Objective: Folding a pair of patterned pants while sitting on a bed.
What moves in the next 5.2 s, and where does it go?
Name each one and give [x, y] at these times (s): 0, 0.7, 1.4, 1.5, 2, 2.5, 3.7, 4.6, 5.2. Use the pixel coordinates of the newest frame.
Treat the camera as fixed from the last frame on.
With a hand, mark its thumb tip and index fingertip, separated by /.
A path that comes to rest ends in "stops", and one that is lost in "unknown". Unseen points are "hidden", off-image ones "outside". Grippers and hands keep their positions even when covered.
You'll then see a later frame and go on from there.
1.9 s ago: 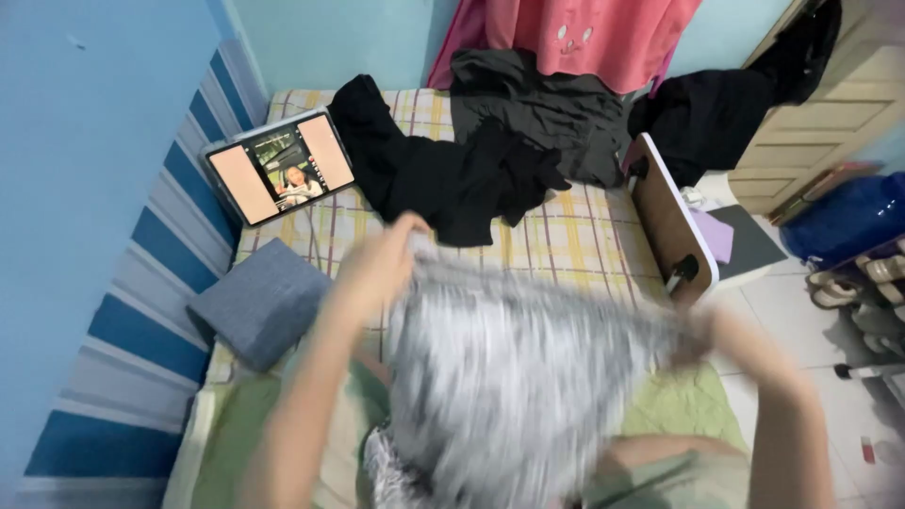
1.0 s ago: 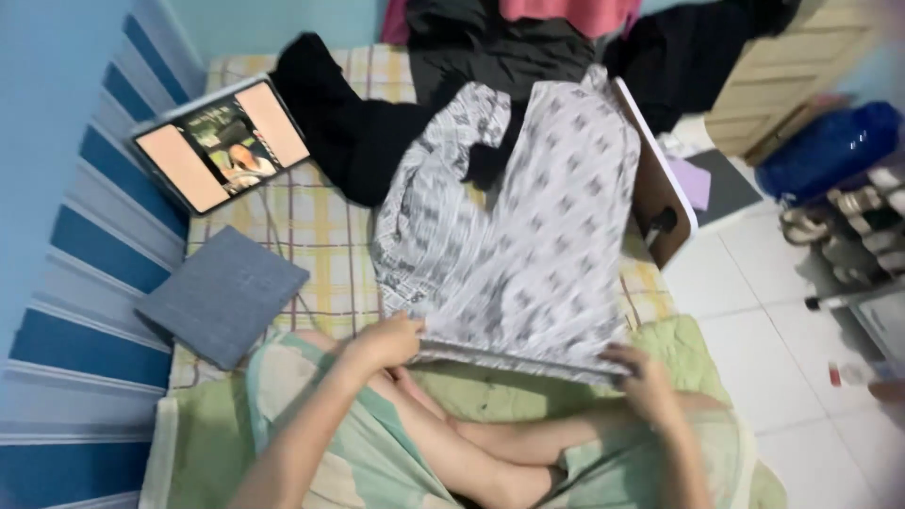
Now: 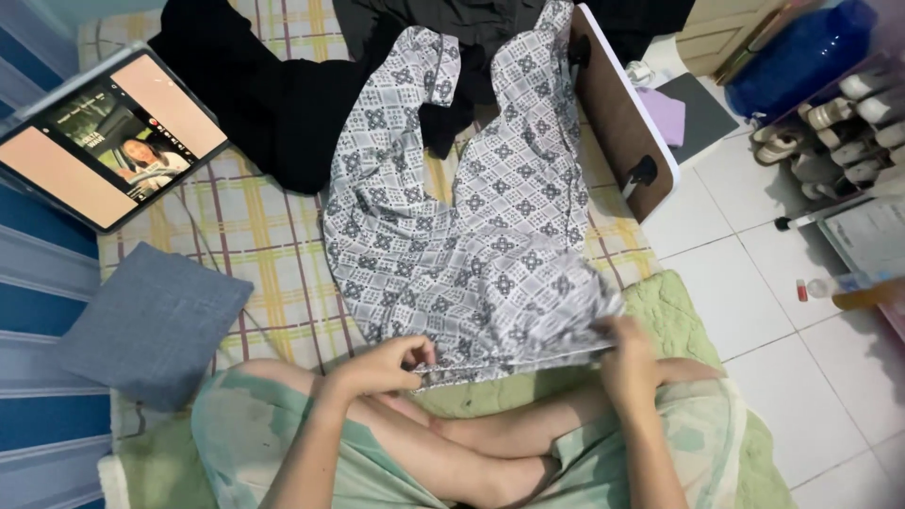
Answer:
left hand: [415, 384]/[429, 366] [394, 312]/[385, 297] [411, 372]/[419, 343] [407, 368]/[417, 342] [414, 359]/[419, 320] [412, 318]/[412, 305] [398, 338]/[395, 335] [401, 360]/[395, 353] [402, 332]/[394, 326]
right hand: [621, 352]/[609, 324] [564, 350]/[558, 332] [629, 329]/[617, 310] [613, 331]/[598, 319] [596, 327]/[592, 311] [605, 324]/[606, 312] [579, 357]/[591, 367] [564, 387]/[578, 379] [606, 338]/[613, 333]

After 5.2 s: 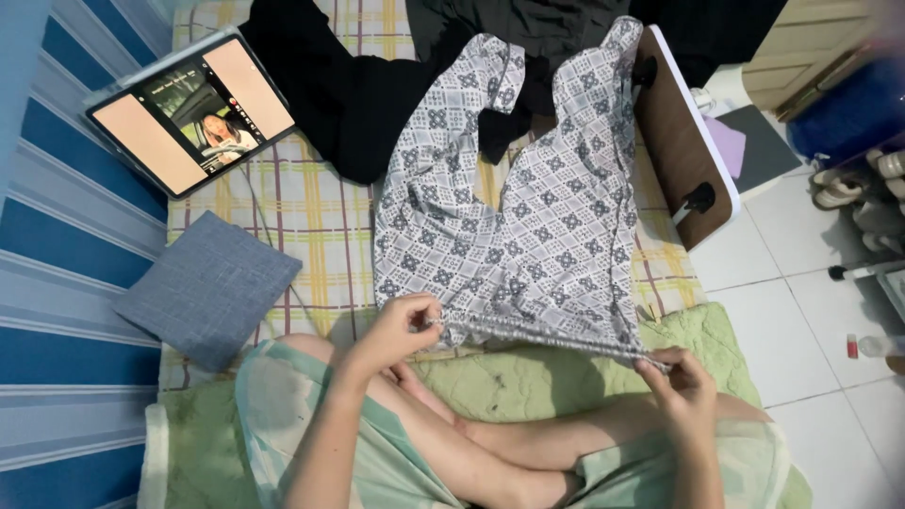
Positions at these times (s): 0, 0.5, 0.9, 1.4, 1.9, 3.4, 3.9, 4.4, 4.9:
white and grey patterned pants: [511, 235] [511, 234] [509, 239] [509, 258] [509, 256] [506, 253] [505, 278] [526, 282] [550, 310]
left hand: [438, 327]/[432, 321] [434, 325]/[437, 320] [430, 337]/[440, 313] [448, 344]/[457, 320] [503, 346]/[502, 316] [522, 370]/[510, 351] [509, 366]/[484, 312] [520, 327]/[520, 293] [588, 436]/[597, 359]
right hand: [640, 363]/[649, 359] [639, 368]/[647, 346] [657, 394]/[655, 378] [634, 367]/[631, 360] [516, 361]/[520, 350] [523, 363]/[526, 344] [509, 422]/[493, 411] [663, 462]/[675, 458] [703, 400]/[718, 347]

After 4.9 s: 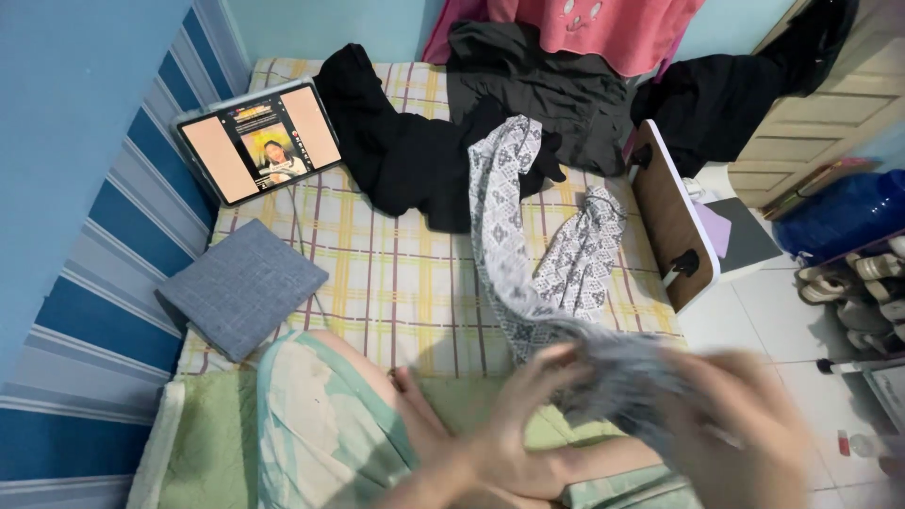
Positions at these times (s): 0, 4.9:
white and grey patterned pants: [544, 322] [516, 304]
left hand: [568, 437]/[580, 371] [291, 276]/[309, 263]
right hand: [662, 400]/[673, 353] [838, 338]/[855, 341]

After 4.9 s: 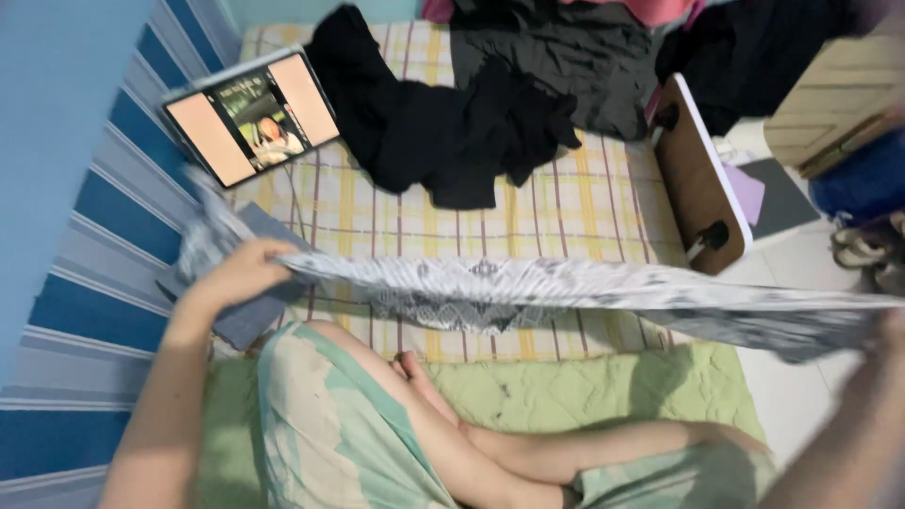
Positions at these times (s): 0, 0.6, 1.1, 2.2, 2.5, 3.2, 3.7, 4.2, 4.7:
white and grey patterned pants: [523, 287] [532, 301] [559, 335] [539, 379] [552, 376] [556, 330] [548, 333] [547, 345] [552, 349]
left hand: [284, 266]/[302, 251] [287, 200]/[283, 205] [379, 238]/[364, 219] [181, 323]/[188, 323] [389, 272]/[395, 270] [382, 213]/[378, 210] [324, 195]/[325, 193] [364, 267]/[359, 240] [371, 235]/[354, 231]
right hand: [884, 314]/[904, 318] [843, 376]/[862, 379] [903, 453]/outside unknown

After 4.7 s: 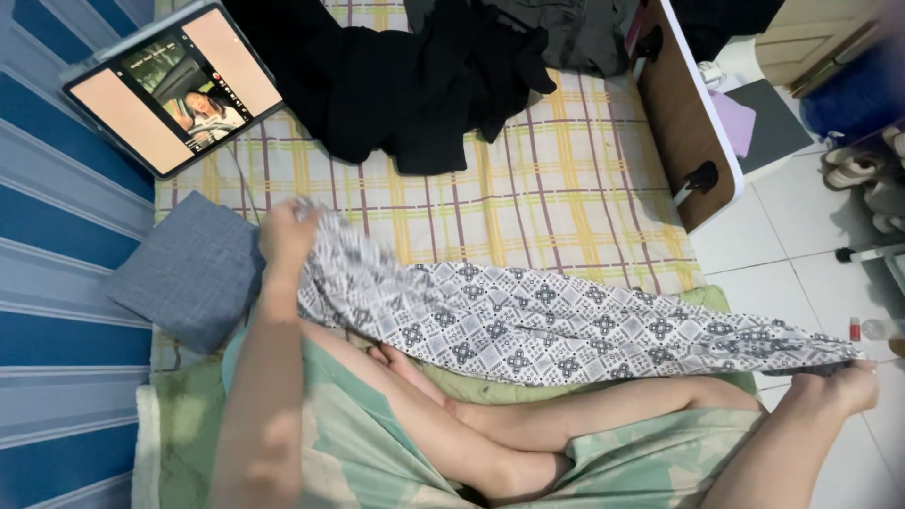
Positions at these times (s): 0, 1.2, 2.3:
white and grey patterned pants: [537, 322] [529, 290] [535, 289]
left hand: [323, 222]/[304, 220] [280, 203]/[264, 196] [322, 217]/[322, 191]

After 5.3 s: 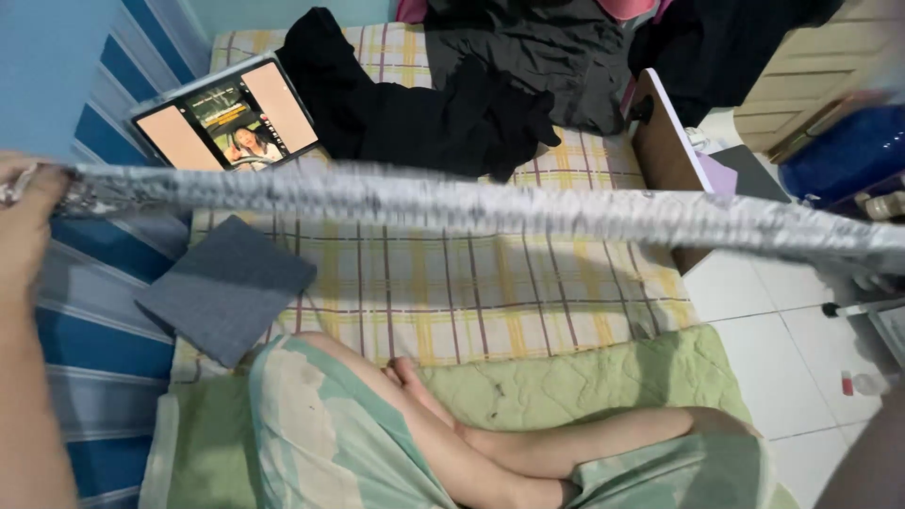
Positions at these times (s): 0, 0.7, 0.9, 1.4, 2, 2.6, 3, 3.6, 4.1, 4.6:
white and grey patterned pants: [481, 208] [480, 322] [477, 297] [466, 277] [454, 300] [457, 293] [484, 308] [498, 263] [493, 296] [497, 297]
left hand: [67, 189]/[70, 191] [210, 226]/[202, 225] [214, 218]/[205, 218] [198, 273]/[190, 265] [210, 321]/[207, 312] [210, 286]/[205, 278] [230, 223]/[233, 220] [250, 251]/[252, 262] [268, 288]/[251, 299] [300, 270]/[252, 235]
right hand: outside/[903, 170] [795, 291]/[793, 289] [808, 280]/[808, 283] [787, 337]/[784, 339] [736, 361]/[731, 371] [748, 355]/[754, 346] [872, 351]/outside [793, 344]/[799, 346] [765, 361]/[771, 356] [744, 343]/[791, 334]

